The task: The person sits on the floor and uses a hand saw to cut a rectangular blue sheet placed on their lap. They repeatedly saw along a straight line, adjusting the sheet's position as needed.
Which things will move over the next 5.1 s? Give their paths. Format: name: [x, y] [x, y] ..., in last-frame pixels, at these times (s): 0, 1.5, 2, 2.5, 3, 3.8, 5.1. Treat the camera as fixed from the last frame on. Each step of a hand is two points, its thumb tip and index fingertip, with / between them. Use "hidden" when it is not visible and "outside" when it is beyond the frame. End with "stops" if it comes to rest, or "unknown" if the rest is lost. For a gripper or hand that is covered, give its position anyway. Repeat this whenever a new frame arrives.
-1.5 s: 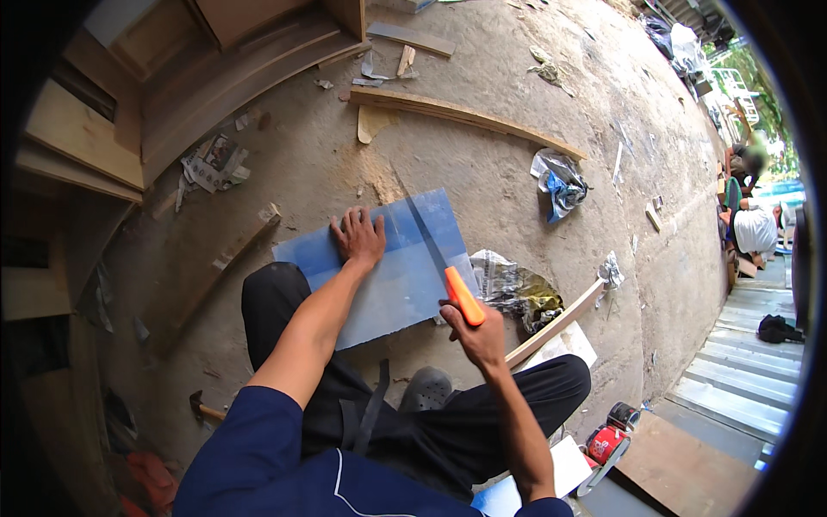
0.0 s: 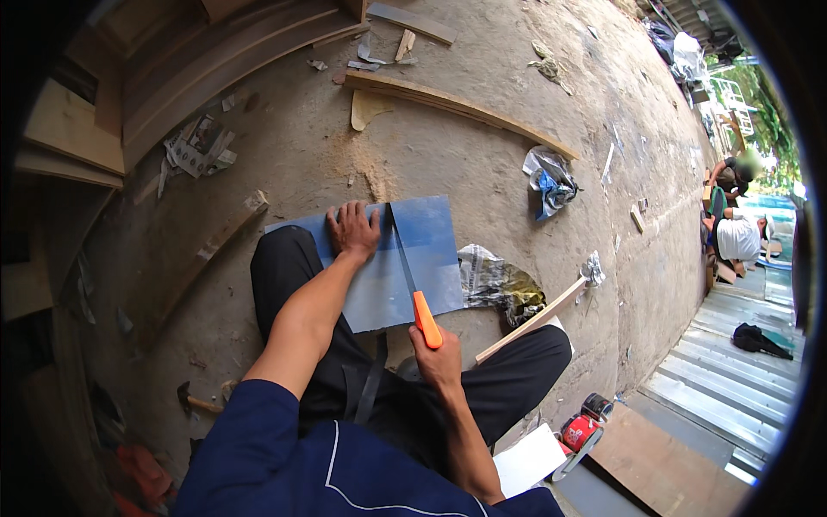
hand saw with orange handle: [415, 288] [412, 312] [415, 317] [423, 311] [430, 313] [422, 276] [411, 258]
left hand: [375, 210]/[363, 204] [362, 201]/[350, 195] [373, 204]/[359, 197] [373, 217]/[355, 197] [372, 225]/[357, 204] [367, 203]/[350, 192] [373, 202]/[360, 194]
right hand: [412, 328]/[418, 335] [413, 370]/[419, 372] [416, 370]/[422, 375] [430, 361]/[438, 370] [437, 361]/[444, 368] [429, 320]/[437, 328] [416, 300]/[423, 306]

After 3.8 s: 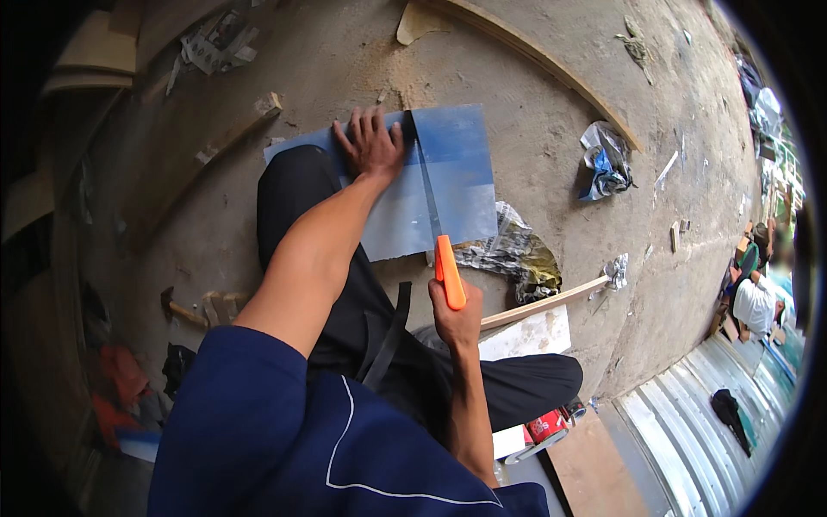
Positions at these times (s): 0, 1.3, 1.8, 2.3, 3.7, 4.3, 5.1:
hand saw with orange handle: [438, 229] [432, 204] [430, 213] [433, 220] [431, 255] stops
rectangular blue sheet: [390, 182] [395, 186] [396, 184] [396, 187] [402, 179] [406, 174] [409, 168]
left hand: [398, 128]/[381, 111] [405, 128]/[393, 115] [400, 125]/[389, 114] [401, 127]/[391, 116] [392, 114]/[383, 111] [387, 107]/[376, 102] [395, 132]/[381, 110]
right hand: [432, 282]/[439, 292] [424, 254]/[431, 262] [421, 263]/[426, 268] [423, 266]/[430, 275] [422, 308]/[427, 308] [420, 310]/[429, 311] [417, 304]/[424, 302]

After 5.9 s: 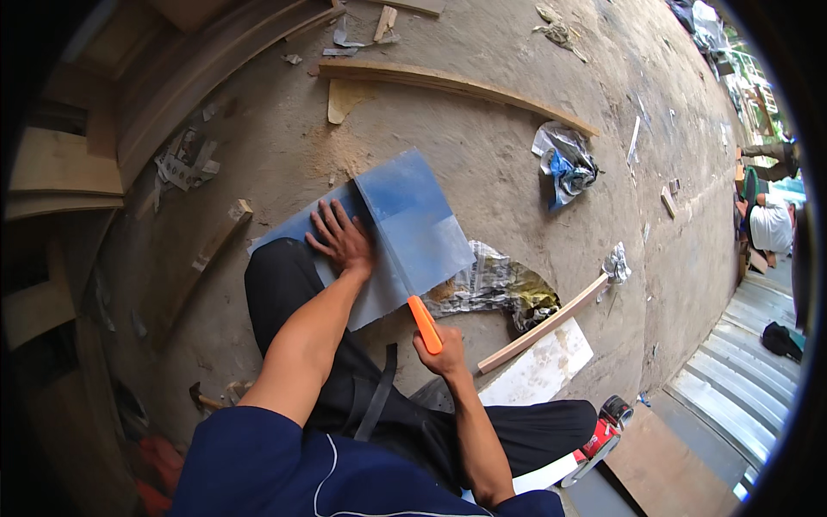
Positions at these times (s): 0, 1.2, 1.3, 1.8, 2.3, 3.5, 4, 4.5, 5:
hand saw with orange handle: [407, 287] [404, 292] [419, 317] [420, 320] [419, 311] [393, 274] [418, 316] [416, 308] [424, 328]
left hand: [354, 217]/[333, 200] [351, 218]/[333, 199] [355, 218]/[336, 198] [352, 215]/[332, 196] [349, 213]/[327, 195] [355, 216]/[336, 196] [358, 218]/[341, 197] [366, 206]/[349, 182] [366, 201]/[350, 178]
right hand: [416, 335]/[421, 337] [411, 346]/[417, 344] [426, 371]/[430, 369] [427, 372]/[434, 369] [429, 368]/[434, 363] [398, 330]/[404, 326] [423, 369]/[428, 369] [417, 356]/[424, 362] [424, 382]/[430, 388]

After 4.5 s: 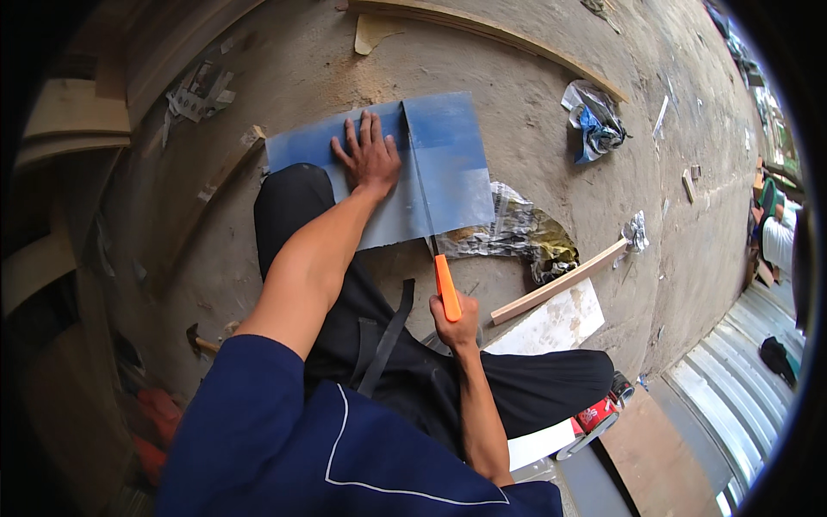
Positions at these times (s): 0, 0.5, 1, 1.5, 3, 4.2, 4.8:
hand saw with orange handle: [435, 246] [443, 267] [436, 251] [421, 184] [418, 169] [430, 189] [430, 221]
left hand: [389, 139]/[373, 115] [390, 134]/[374, 110] [384, 112]/[367, 97] [377, 105]/[359, 96] [387, 105]/[375, 98] [388, 106]/[372, 101] [380, 101]/[365, 96]
right hand: [433, 298]/[439, 305] [440, 325]/[445, 333] [434, 310]/[439, 320] [419, 230]/[430, 243] [408, 219]/[418, 231] [422, 240]/[429, 249] [423, 274]/[431, 285]

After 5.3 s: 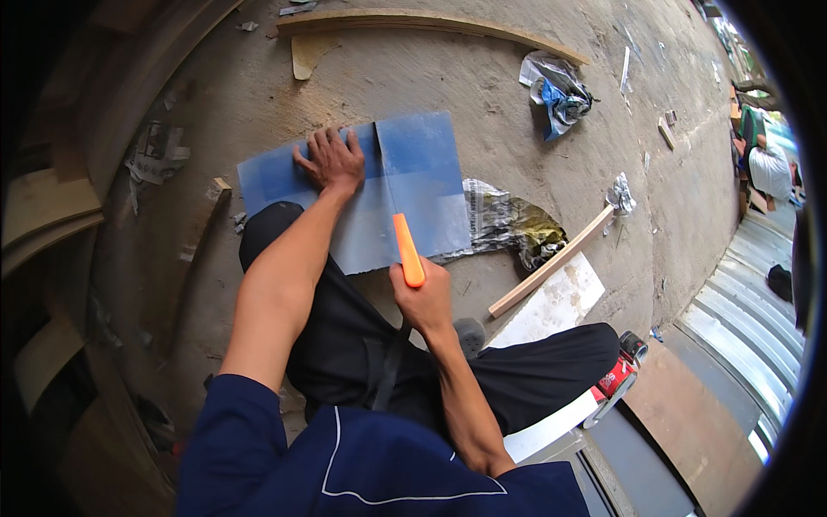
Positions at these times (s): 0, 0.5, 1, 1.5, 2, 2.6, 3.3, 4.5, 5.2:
hand saw with orange handle: [397, 213] [385, 192] [382, 191] [402, 204] [441, 267] [521, 252] [487, 265] [454, 262] [422, 228]
left hand: [349, 131]/[335, 126] [339, 123]/[322, 121] [331, 129]/[314, 132] [335, 130]/[325, 144] [336, 128]/[328, 142] [327, 129]/[320, 138] [363, 122]/[348, 115] [359, 110]/[356, 114] [334, 128]/[319, 129]
right hand: [396, 266]/[404, 275] [387, 243]/[397, 250] [388, 241]/[401, 244] [406, 258]/[418, 265] [461, 338]/[468, 340] [519, 348]/[519, 351] [489, 332]/[497, 337] [458, 329]/[468, 334] [435, 285]/[445, 288]

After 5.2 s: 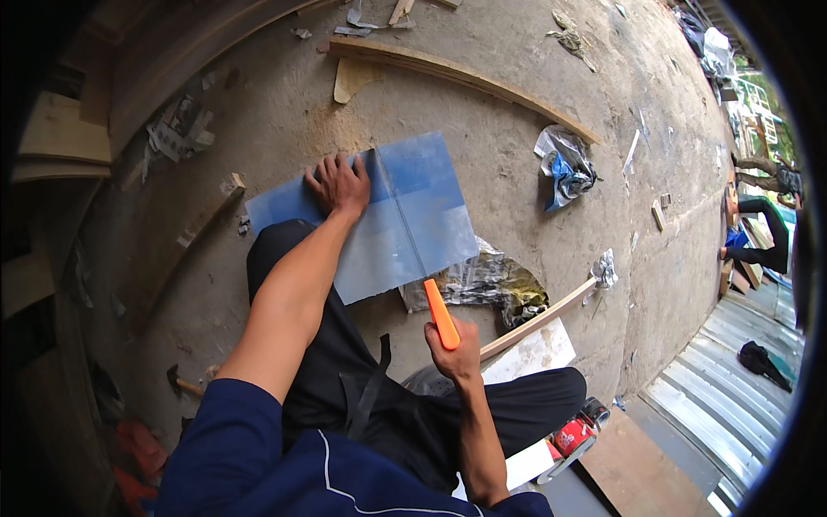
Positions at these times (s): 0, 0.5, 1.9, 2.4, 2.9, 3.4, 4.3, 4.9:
hand saw with orange handle: [424, 271] [419, 256] [418, 237] [401, 212] [411, 241] [431, 256] [424, 258] [421, 237]
left hand: [359, 159]/[344, 155] [360, 157]/[347, 157] [362, 155]/[346, 156] [361, 154]/[346, 157] [359, 155]/[345, 159] [363, 156]/[348, 159] [368, 159]/[352, 160] [371, 187]/[354, 163]
right hand: [426, 326]/[434, 331] [421, 313]/[427, 320] [421, 285]/[430, 293] [405, 263]/[416, 274] [415, 287]/[425, 298] [438, 306]/[444, 315] [427, 310]/[436, 323] [423, 289]/[433, 301]

